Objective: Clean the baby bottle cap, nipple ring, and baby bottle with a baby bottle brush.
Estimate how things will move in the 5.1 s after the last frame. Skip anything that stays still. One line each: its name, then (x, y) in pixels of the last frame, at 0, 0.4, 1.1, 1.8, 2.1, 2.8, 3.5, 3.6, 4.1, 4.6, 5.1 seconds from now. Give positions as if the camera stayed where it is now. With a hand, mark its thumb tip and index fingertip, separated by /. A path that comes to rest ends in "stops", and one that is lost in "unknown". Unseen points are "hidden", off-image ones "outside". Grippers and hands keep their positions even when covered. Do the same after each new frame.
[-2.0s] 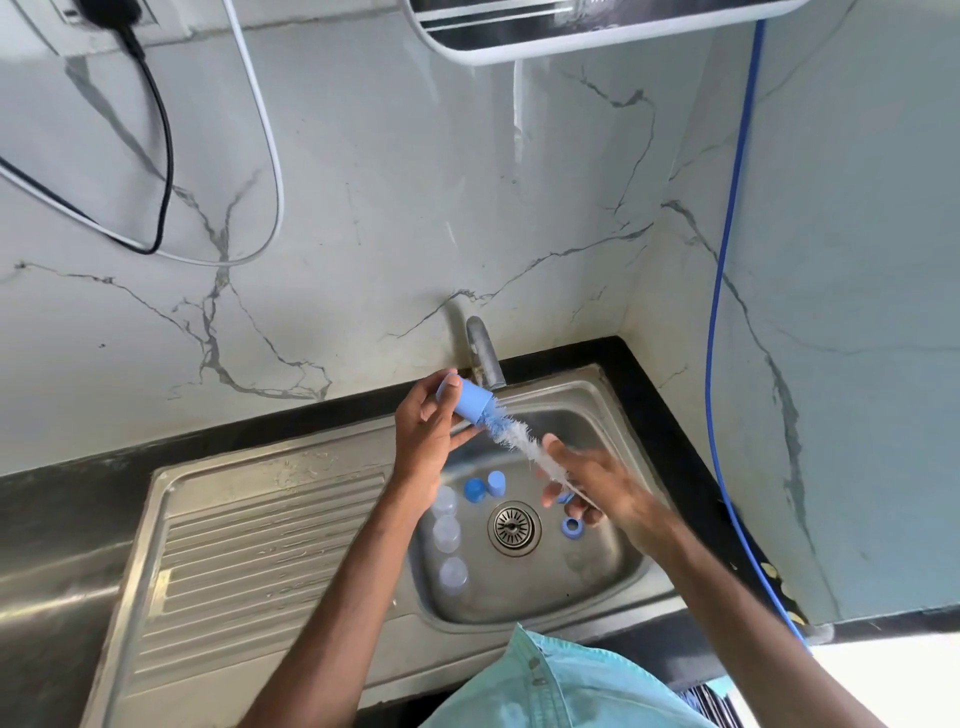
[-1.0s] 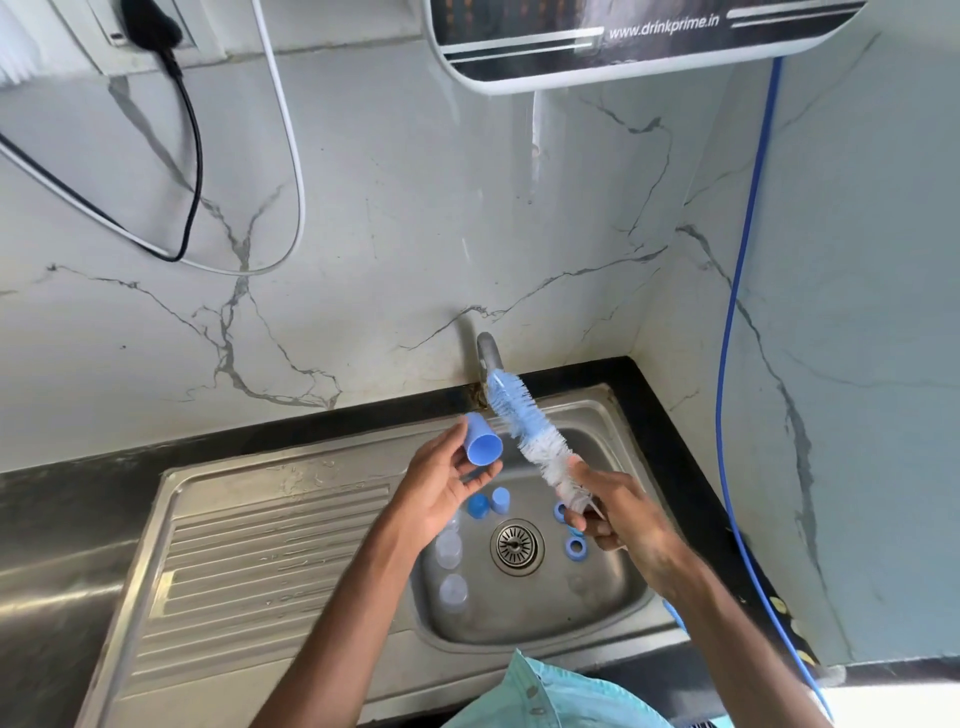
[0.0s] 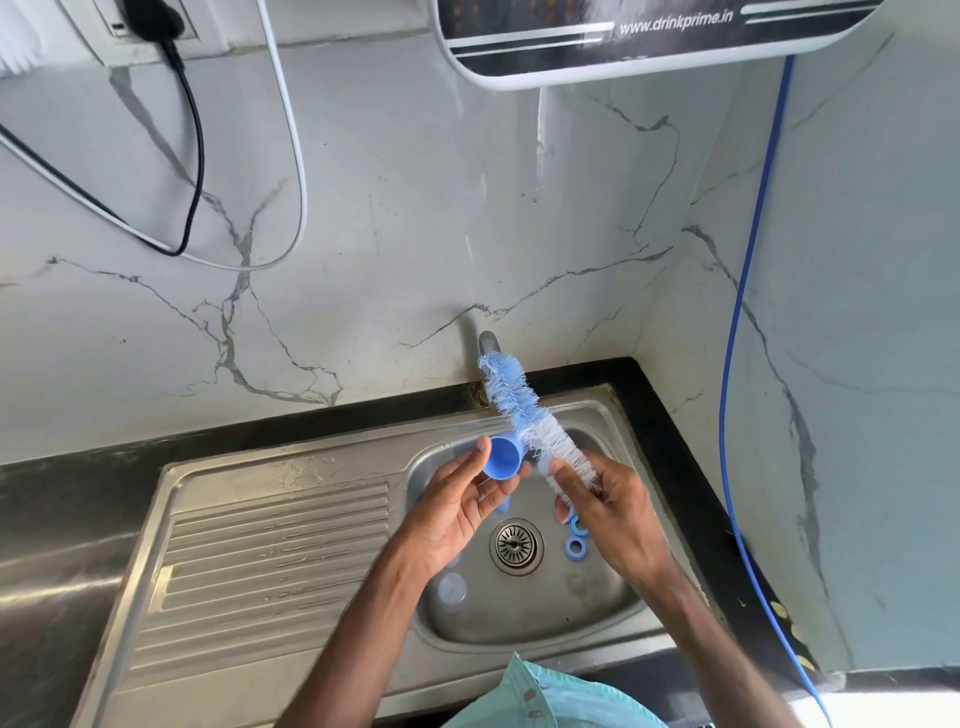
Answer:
blue and white bottle brush: (552, 444) (543, 452) (553, 451) (528, 479) (559, 457) (535, 489) (539, 487) (538, 491) (530, 495) (534, 493) (552, 474)
light blue bottle cap: (504, 456) (507, 461) (520, 466) (515, 484) (528, 481) (524, 486) (525, 484) (521, 483) (528, 477) (541, 480) (518, 498)
left hand: (491, 435)/(513, 448) (501, 449)/(521, 453) (517, 454)/(544, 460) (532, 482)/(542, 463) (531, 504)/(545, 471) (530, 497)/(529, 478) (534, 497)/(530, 469) (530, 490)/(526, 466) (518, 476)/(512, 467) (517, 490)/(512, 470) (533, 508)/(538, 487)
right hand: (557, 460)/(553, 481) (548, 469)/(548, 493) (558, 467)/(564, 503) (535, 496)/(542, 514) (564, 477)/(584, 512) (545, 503)/(572, 538) (547, 504)/(566, 539) (548, 505)/(563, 538) (540, 511)/(567, 548) (543, 507)/(567, 546) (556, 497)/(564, 537)

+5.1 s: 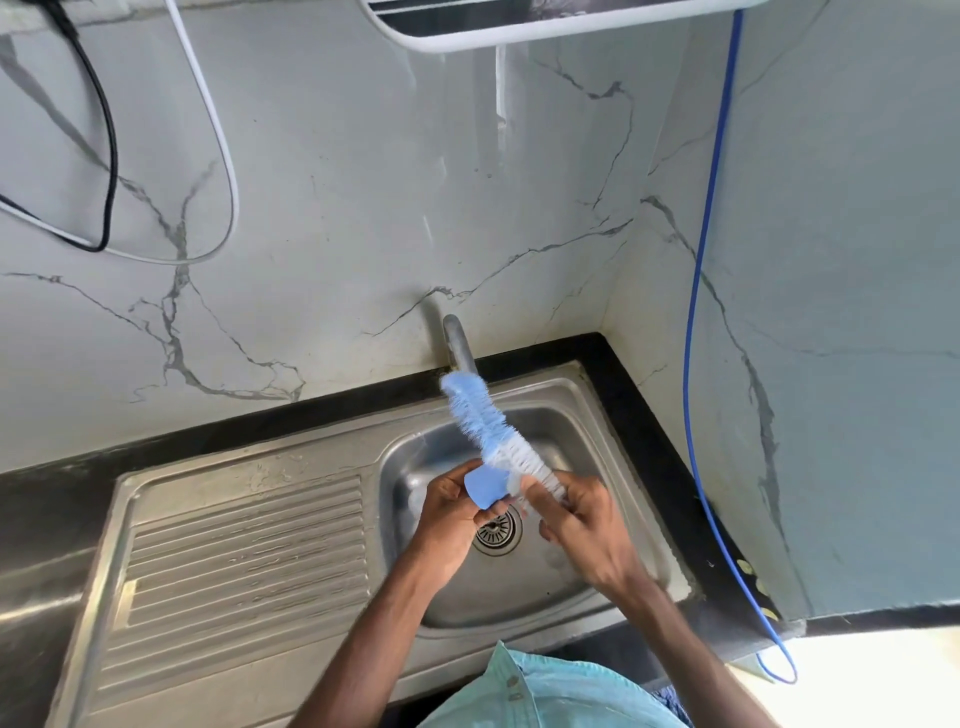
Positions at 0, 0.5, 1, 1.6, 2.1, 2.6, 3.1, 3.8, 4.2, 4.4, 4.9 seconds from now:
blue and white bottle brush: (519, 458) (529, 460) (519, 460) (542, 460) (555, 460) (550, 432) (562, 448) (575, 456) (587, 461) (590, 470) (598, 478)
light blue bottle cap: (487, 483) (487, 485) (487, 487) (496, 488) (489, 511) (510, 493) (503, 471) stops
left hand: (503, 491)/(508, 470) (501, 491)/(507, 463) (505, 493)/(512, 465) (497, 505)/(511, 474) (482, 503)/(494, 490) (514, 499)/(505, 478) (495, 485)/(496, 460) (490, 496)/(496, 464) (523, 491)/(528, 483) (523, 499)/(538, 477) (529, 499)/(538, 486)
right hand: (524, 481)/(534, 520) (534, 477)/(559, 523) (531, 472)/(543, 517) (549, 469)/(557, 511) (563, 472)/(566, 504) (556, 441)/(547, 466) (566, 454)/(556, 472) (582, 465)/(572, 478) (589, 474)/(593, 473) (595, 487)/(597, 482) (603, 495)/(604, 491)

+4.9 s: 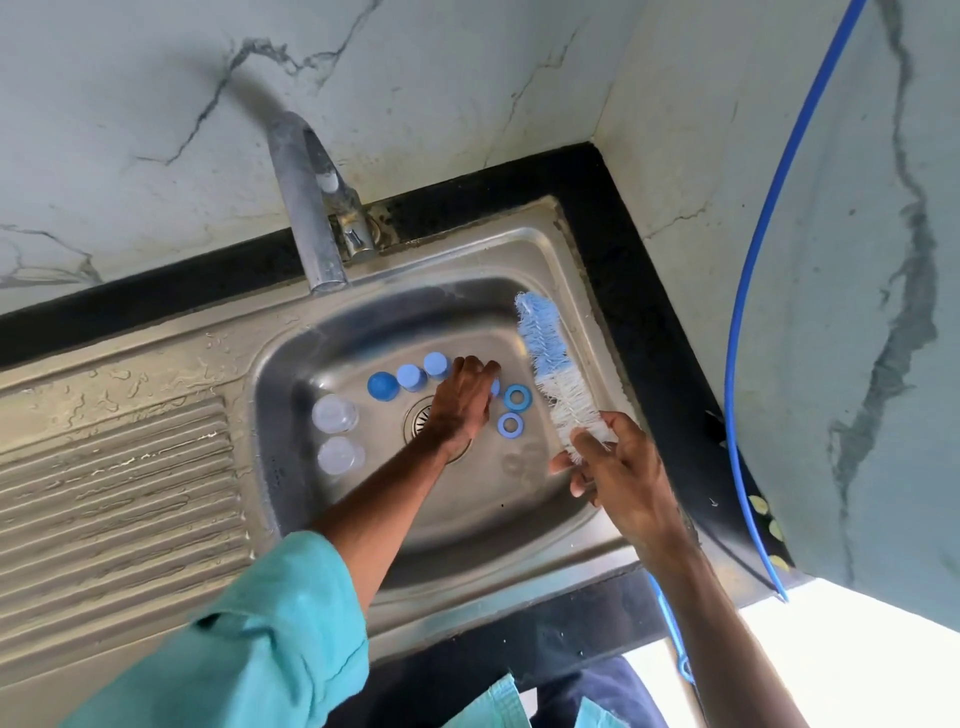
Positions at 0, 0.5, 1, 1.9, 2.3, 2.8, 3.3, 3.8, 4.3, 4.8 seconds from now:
blue and white bottle brush: (570, 402) (518, 503) (472, 584) (422, 631) (395, 609) (417, 548) (358, 524) (363, 554) (352, 521) (355, 551)
light blue nipple ring: (492, 387) (394, 401) (363, 467) (274, 501) (324, 511) (383, 499) (395, 506) (306, 448) (398, 511) (400, 518)
left hand: (479, 399)/(491, 381) (376, 378)/(411, 387) (353, 452)/(375, 424) (258, 480)/(304, 467) (297, 509)/(354, 477) (368, 518)/(417, 485) (367, 507)/(408, 519) (276, 434)/(327, 421) (372, 515)/(415, 521) (376, 532)/(429, 516)
right hand: (576, 431)/(577, 421) (537, 535)/(537, 520) (519, 648)/(517, 597) (475, 672)/(476, 653) (437, 639)/(443, 677) (452, 565)/(465, 630) (421, 551)/(419, 637) (433, 593)/(440, 674) (420, 551)/(419, 632) (410, 582)/(401, 660)

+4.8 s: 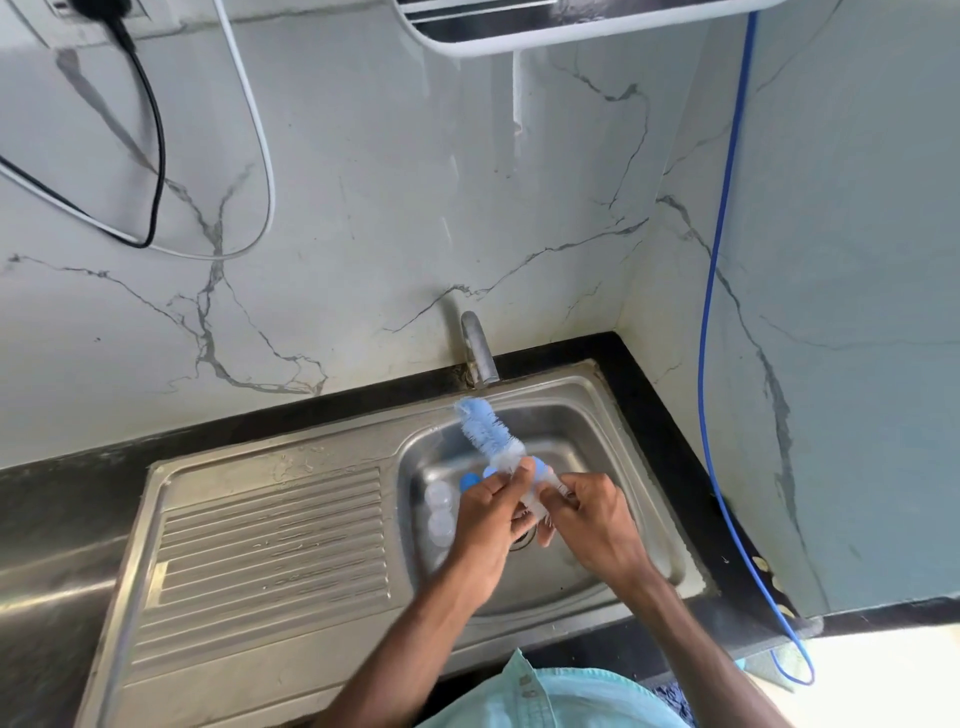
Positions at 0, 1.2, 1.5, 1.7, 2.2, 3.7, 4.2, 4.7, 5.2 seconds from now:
blue and white bottle brush: (522, 467) (528, 474) (525, 482) (528, 496) (537, 493) (527, 478) (532, 462) (498, 457) (503, 448)
light blue nipple ring: (534, 470) (442, 439) (441, 442) (446, 449) (451, 461) (442, 459) (439, 451) hidden hidden
left hand: (528, 465)/(543, 481) (428, 424)/(457, 438) (418, 414)/(452, 447) (433, 415)/(445, 468) (464, 442)/(486, 454) (437, 431)/(446, 462) (430, 451)/(450, 454) (479, 475)/(485, 469) (489, 474)/(498, 465)
right hand: (544, 485)/(540, 520) (546, 490)/(553, 521) (546, 501)/(547, 524) (549, 510)/(564, 531) (560, 493)/(584, 529) (548, 486)/(548, 480) (556, 483)/(563, 506) (521, 479)/(509, 439) (527, 472)/(511, 448)

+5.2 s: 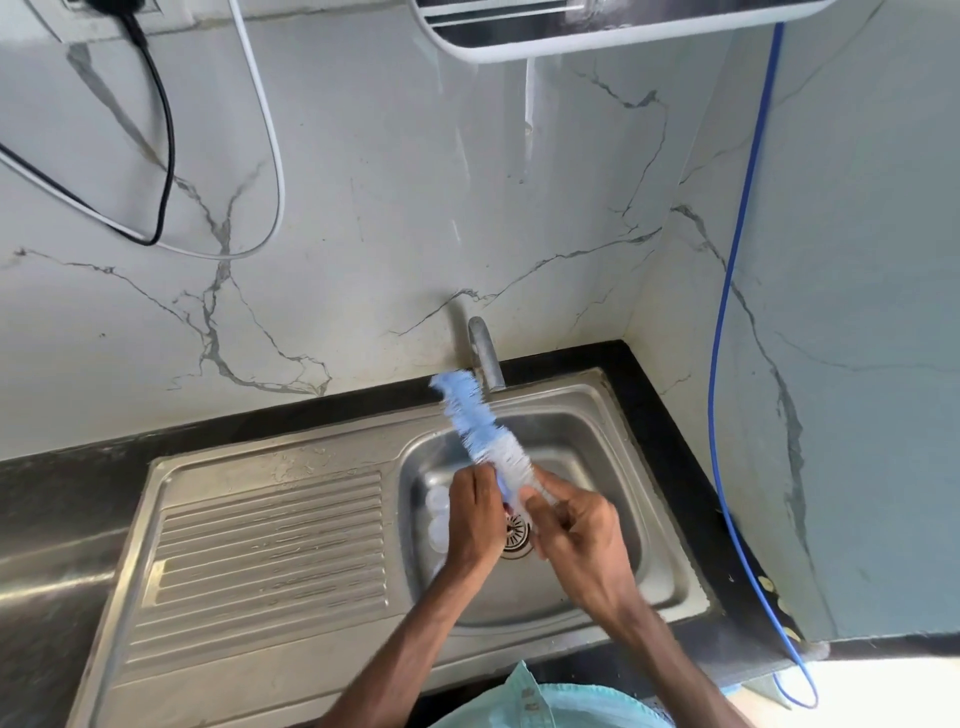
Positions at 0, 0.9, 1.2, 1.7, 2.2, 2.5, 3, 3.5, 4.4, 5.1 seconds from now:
blue and white bottle brush: (510, 462) (522, 462) (532, 450) (533, 451) (546, 445) (546, 453) (559, 428) (568, 428) (550, 461) (556, 460)
light blue nipple ring: hidden (511, 482) (516, 470) (516, 469) (525, 468) (530, 459) (543, 461) (544, 459) (538, 452) (549, 441)
left hand: (494, 485)/(503, 477) (515, 479)/(530, 472) (514, 474)/(514, 458) (514, 479)/(517, 477) (514, 480)/(519, 477) (518, 474)/(525, 468) (535, 483)/(541, 465) (537, 482)/(548, 463) (522, 462)/(530, 445) (539, 457)/(547, 441)
right hand: (534, 487)/(518, 463) (549, 480)/(535, 451) (557, 474)/(546, 442) (559, 475)/(548, 441) (565, 472)/(549, 450) (566, 474)/(545, 469) (561, 465)/(565, 490) (558, 466)/(568, 489) (566, 468)/(543, 452) (567, 465)/(547, 477)

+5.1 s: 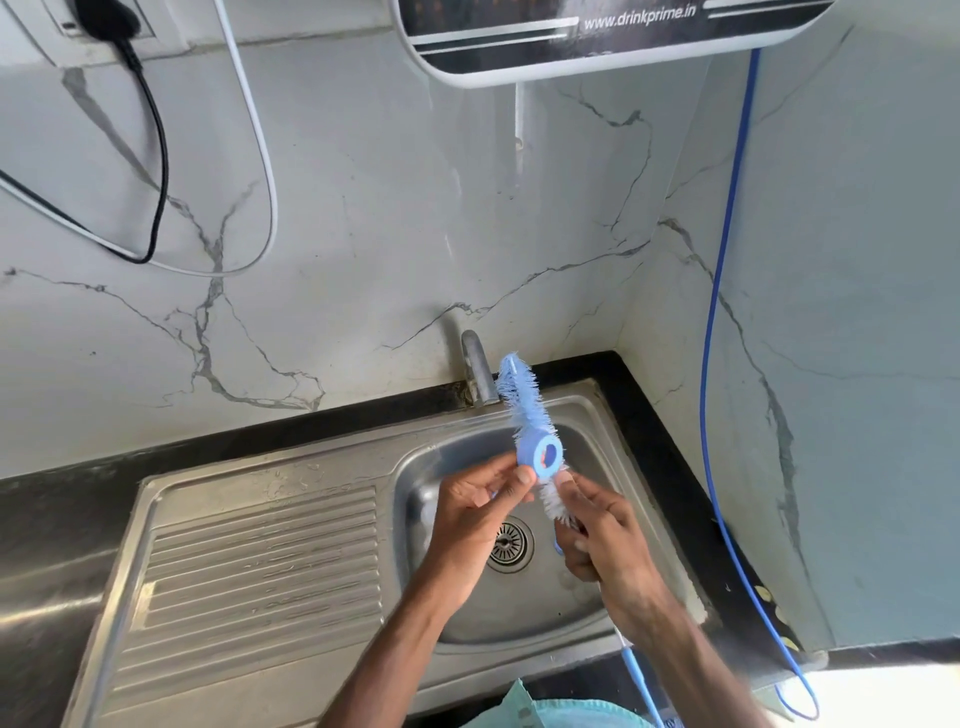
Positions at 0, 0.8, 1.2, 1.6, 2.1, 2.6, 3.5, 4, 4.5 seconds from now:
blue and white bottle brush: (549, 473) (581, 450) (613, 468) (604, 485) (618, 523) (608, 516) (605, 530) (606, 546) (539, 558)
light blue nipple ring: (542, 453) (549, 473) (573, 494) (550, 508) (549, 518) stops
light blue nipple ring: (561, 545) (561, 545) (561, 545) (561, 545) (561, 545) (561, 545) (561, 545) (547, 541) (476, 494)
left hand: (532, 470)/(540, 454) (555, 477)/(556, 472) (572, 501)/(579, 498) (550, 510)/(546, 510) (540, 525)/(544, 526) (534, 538)/(543, 545) (580, 547)/(549, 531) (552, 548)/(549, 554) (469, 481)/(484, 488)
right hand: (561, 477)/(541, 490) (575, 470)/(569, 474) (612, 489)/(600, 482) (605, 503)/(596, 497) (622, 543)/(612, 537) (612, 533)/(601, 531) (609, 546)/(601, 545) (610, 563)/(602, 567) (560, 586)/(549, 579)

